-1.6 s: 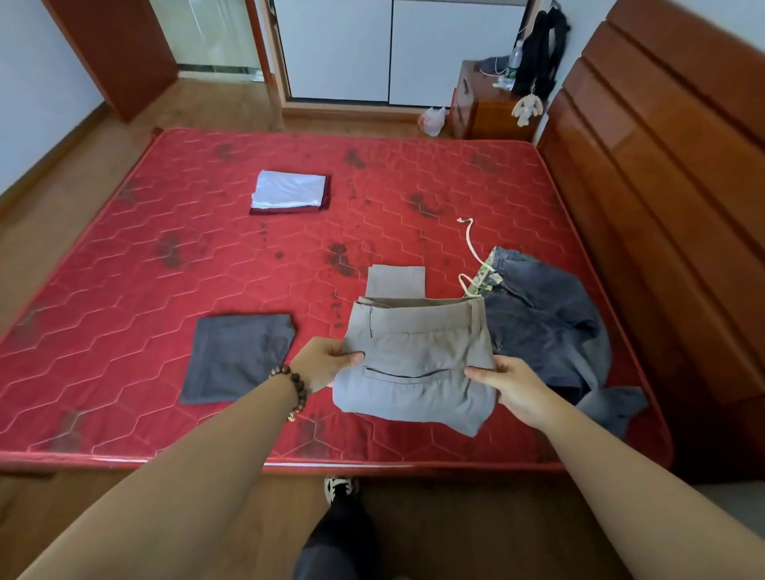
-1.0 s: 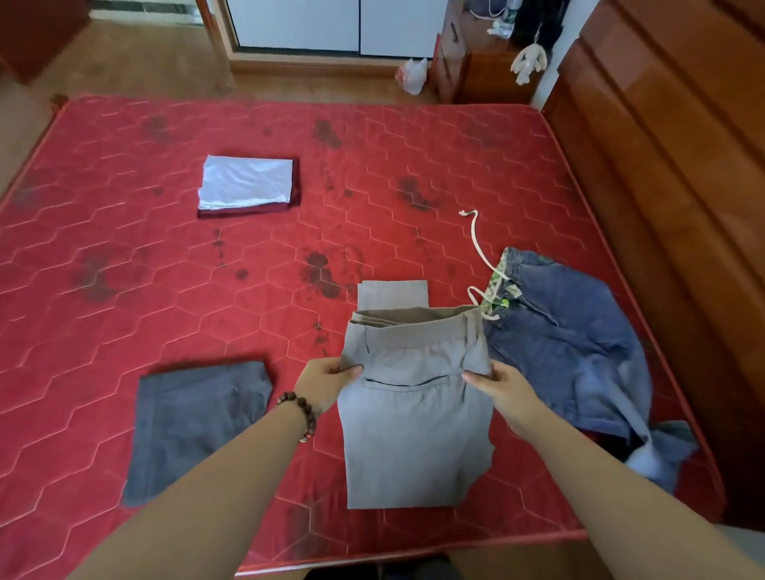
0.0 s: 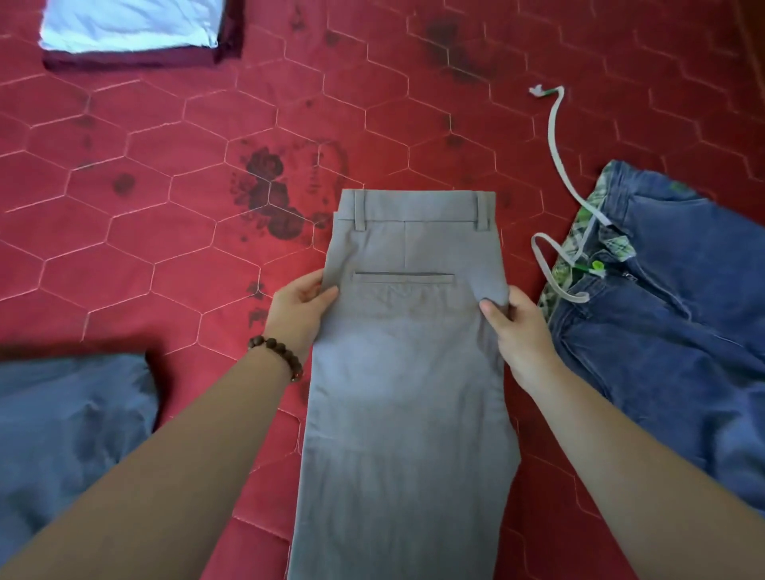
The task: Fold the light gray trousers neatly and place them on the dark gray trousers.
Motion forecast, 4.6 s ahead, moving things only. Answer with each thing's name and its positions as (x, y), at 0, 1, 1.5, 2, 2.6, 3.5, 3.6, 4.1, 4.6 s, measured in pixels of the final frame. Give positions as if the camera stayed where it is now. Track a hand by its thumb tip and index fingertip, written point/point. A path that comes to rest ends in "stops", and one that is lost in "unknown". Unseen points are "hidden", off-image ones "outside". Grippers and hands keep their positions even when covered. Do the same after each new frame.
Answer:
light gray trousers: (409, 383) (400, 372) (406, 368) (405, 387) (406, 395) hidden hidden hidden hidden
left hand: (335, 295)/(344, 273) (399, 323)/(401, 286) (402, 375)/(398, 335) (388, 507)/(389, 457) (328, 557)/(332, 512) unknown
right hand: (480, 302)/(478, 292) (405, 322)/(412, 285) (406, 374)/(417, 335) (396, 502)/(406, 454) outside/(418, 516) unknown

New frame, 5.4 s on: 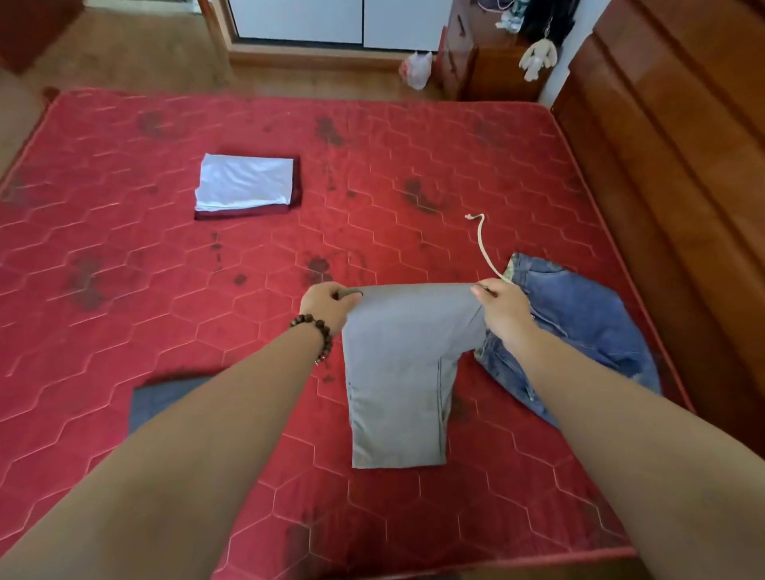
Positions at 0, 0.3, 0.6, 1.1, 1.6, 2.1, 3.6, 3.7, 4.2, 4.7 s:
light gray trousers: (404, 365) (403, 335) (397, 348) (398, 340) (402, 327) (400, 320) (397, 344) (397, 344) (396, 346) (398, 369)
left hand: (356, 294)/(352, 305) (357, 242)/(355, 253) (357, 270)/(351, 267) (394, 334)/(389, 318) (391, 306)/(383, 284) (388, 305)/(380, 284) (380, 422)/(372, 393) (387, 440)/(371, 403) (379, 432)/(381, 411) (376, 463)/(386, 433)
right hand: (474, 288)/(469, 292) (461, 240)/(459, 254) (443, 277)/(448, 269) (403, 332)/(404, 314) (415, 270)/(437, 252) (412, 261)/(417, 249) (400, 409)/(405, 384) (402, 419)/(410, 392) (423, 452)/(420, 412) (432, 462)/(423, 432)

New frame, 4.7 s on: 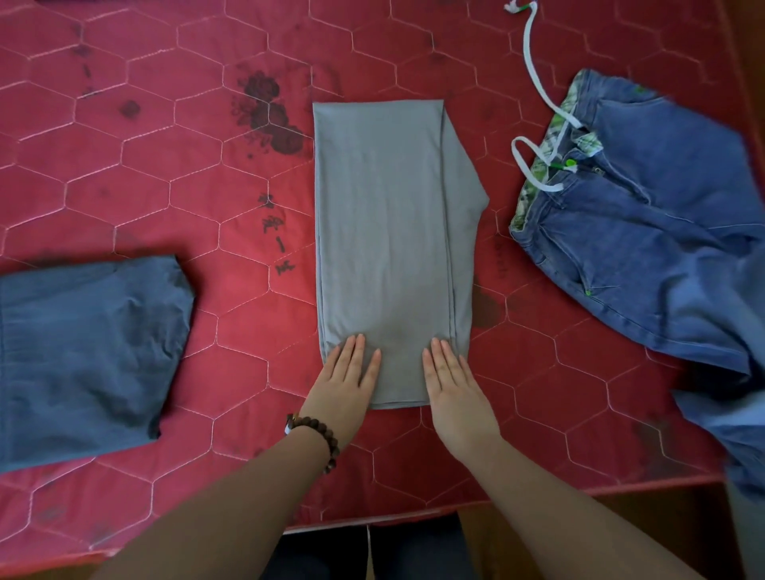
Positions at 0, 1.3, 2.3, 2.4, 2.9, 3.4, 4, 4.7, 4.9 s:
light gray trousers: (392, 251) (394, 258) (393, 263) (393, 263) (393, 266) (392, 267) (393, 267) (393, 260) (393, 261)
left hand: (358, 386)/(374, 344) (346, 381)/(339, 398) (332, 285)/(336, 296) (332, 288)/(334, 291) (337, 259)/(335, 257) (333, 254)/(329, 253) (333, 249)/(329, 251) (337, 258)/(331, 256) (340, 305)/(330, 294)
right hand: (441, 385)/(430, 342) (458, 375)/(460, 387) (451, 282)/(453, 289) (454, 281)/(453, 288) (445, 251)/(452, 260) (442, 251)/(449, 256) (445, 240)/(447, 244) (382, 308)/(399, 270) (395, 327)/(423, 291)

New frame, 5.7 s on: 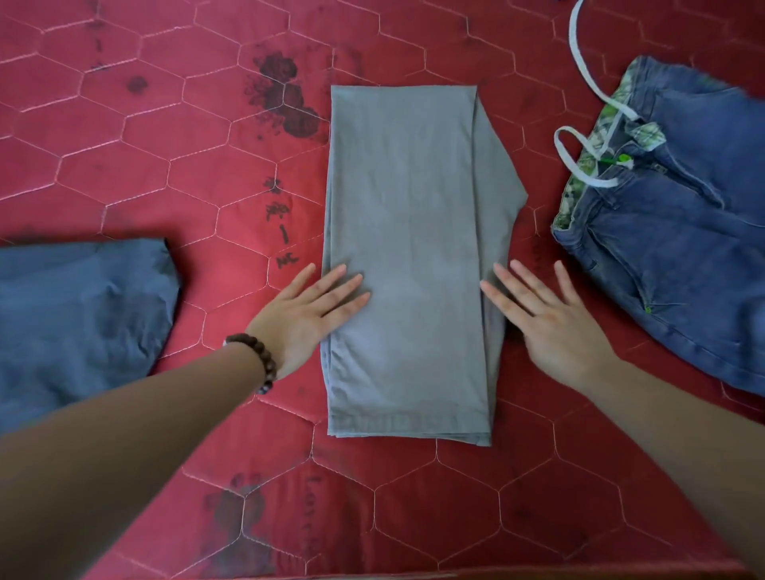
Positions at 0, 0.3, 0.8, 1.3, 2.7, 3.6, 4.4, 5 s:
light gray trousers: (412, 263) (412, 269) (415, 250) (416, 206) (413, 238) (408, 256) (309, 352) (56, 345)
left hand: (310, 318)/(362, 287) (326, 307)/(380, 285) (348, 257)/(328, 277) (349, 176)/(356, 173) (410, 227)/(392, 181) (369, 242)/(342, 204) (227, 345)/(197, 287) outside
right hand: (536, 325)/(488, 280) (512, 305)/(459, 283) (488, 289)/(473, 282) (479, 212)/(480, 204) (418, 225)/(433, 187) (443, 245)/(457, 203) (323, 358)/(332, 300) (45, 344)/(40, 288)

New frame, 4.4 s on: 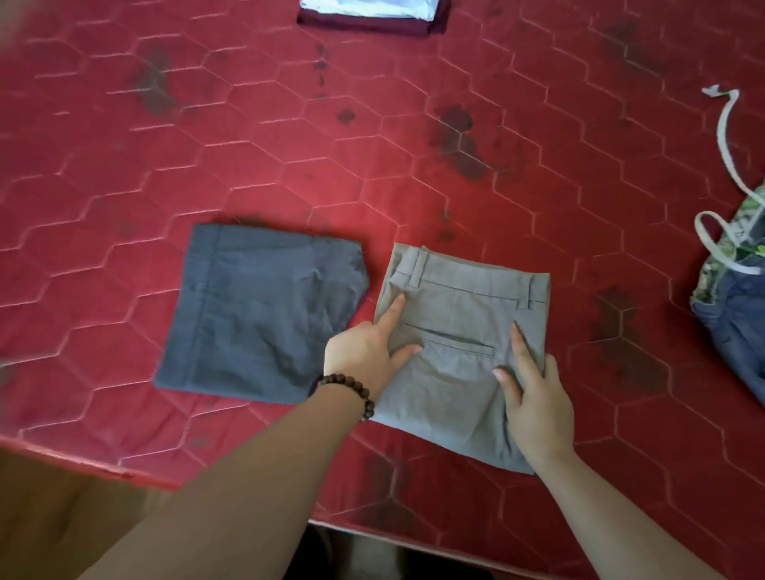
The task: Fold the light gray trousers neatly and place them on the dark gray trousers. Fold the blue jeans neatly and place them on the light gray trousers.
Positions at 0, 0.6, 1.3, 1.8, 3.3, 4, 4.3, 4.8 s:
light gray trousers: (460, 359) (267, 309) (277, 316) (277, 316) (277, 316) hidden hidden hidden
left hand: (416, 339)/(397, 288) (204, 297)/(183, 253) (250, 285)/(245, 236) (254, 286)/(250, 244) (632, 385)/(599, 336) (758, 321)/(727, 268) (734, 317)/(697, 274) (722, 319)/(693, 274)
right hand: (494, 367)/(514, 323) (286, 308)/(298, 266) (254, 282)/(268, 240) (268, 287)/(282, 250) (715, 422)/(726, 383) outside outside (687, 235)/(690, 186)

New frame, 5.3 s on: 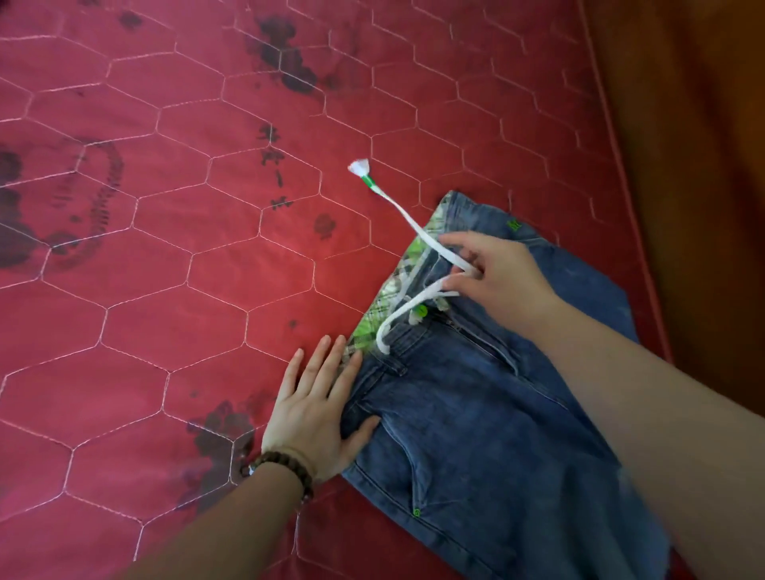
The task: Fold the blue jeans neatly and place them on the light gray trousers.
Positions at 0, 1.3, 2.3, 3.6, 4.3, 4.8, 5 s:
blue jeans with white drawstring: (508, 401) (490, 395) (513, 465) hidden hidden hidden hidden
left hand: (377, 414)/(354, 354) (377, 417)/(356, 353) (350, 467)/(327, 496) unknown
right hand: (442, 282)/(437, 235) (446, 232)/(457, 181) outside unknown

